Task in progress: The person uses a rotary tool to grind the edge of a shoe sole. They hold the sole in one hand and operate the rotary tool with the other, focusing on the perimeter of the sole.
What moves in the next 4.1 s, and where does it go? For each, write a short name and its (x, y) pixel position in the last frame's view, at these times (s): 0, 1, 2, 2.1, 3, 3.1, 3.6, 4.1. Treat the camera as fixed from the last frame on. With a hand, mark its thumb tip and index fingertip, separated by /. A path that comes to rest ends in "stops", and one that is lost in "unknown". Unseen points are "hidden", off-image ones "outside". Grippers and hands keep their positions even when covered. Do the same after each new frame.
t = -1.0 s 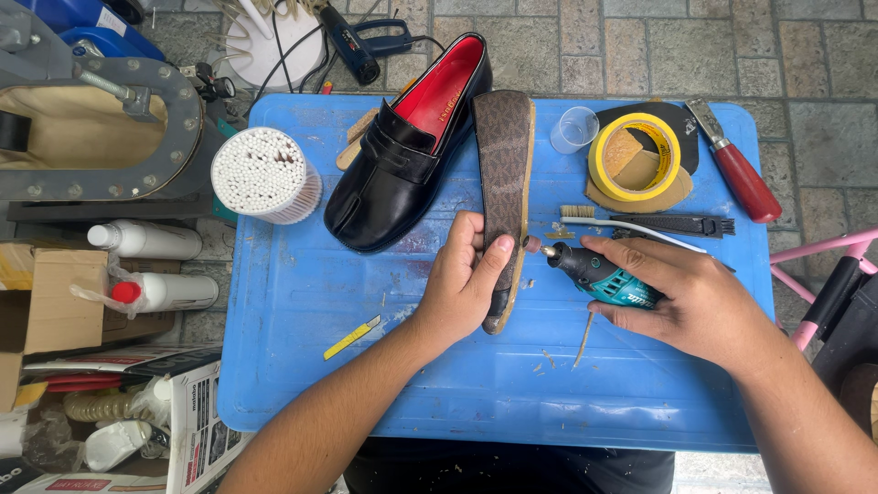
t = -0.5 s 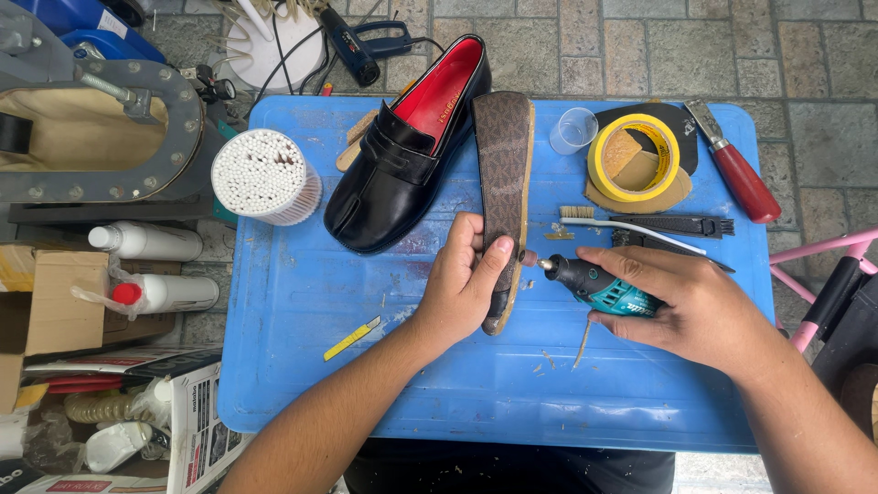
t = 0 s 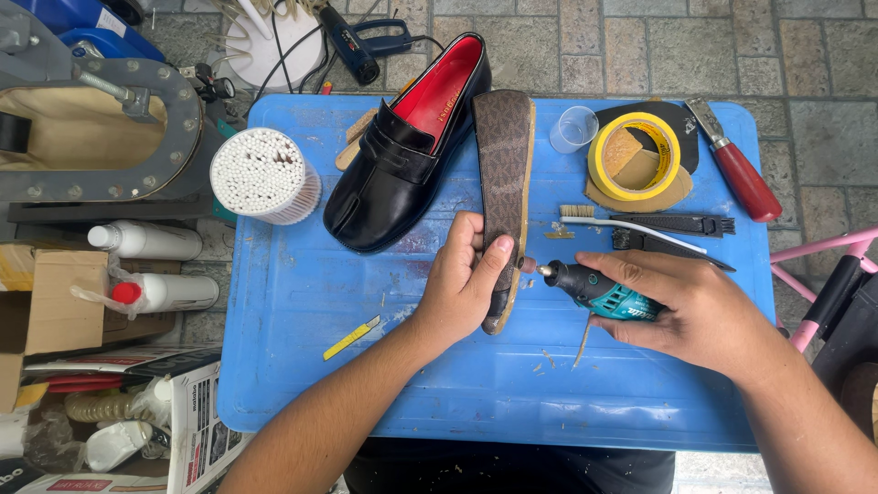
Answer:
teal and black rotary tool: (610, 296) (607, 315) (606, 314) (608, 308) (606, 306) (607, 306) (603, 318) (607, 314)
right hand: (602, 335)/(582, 257) (608, 353)/(577, 274) (601, 350)/(576, 275) (599, 350)/(576, 275) (595, 346)/(578, 269) (596, 347)/(577, 270) (599, 355)/(571, 281) (600, 352)/(578, 276)

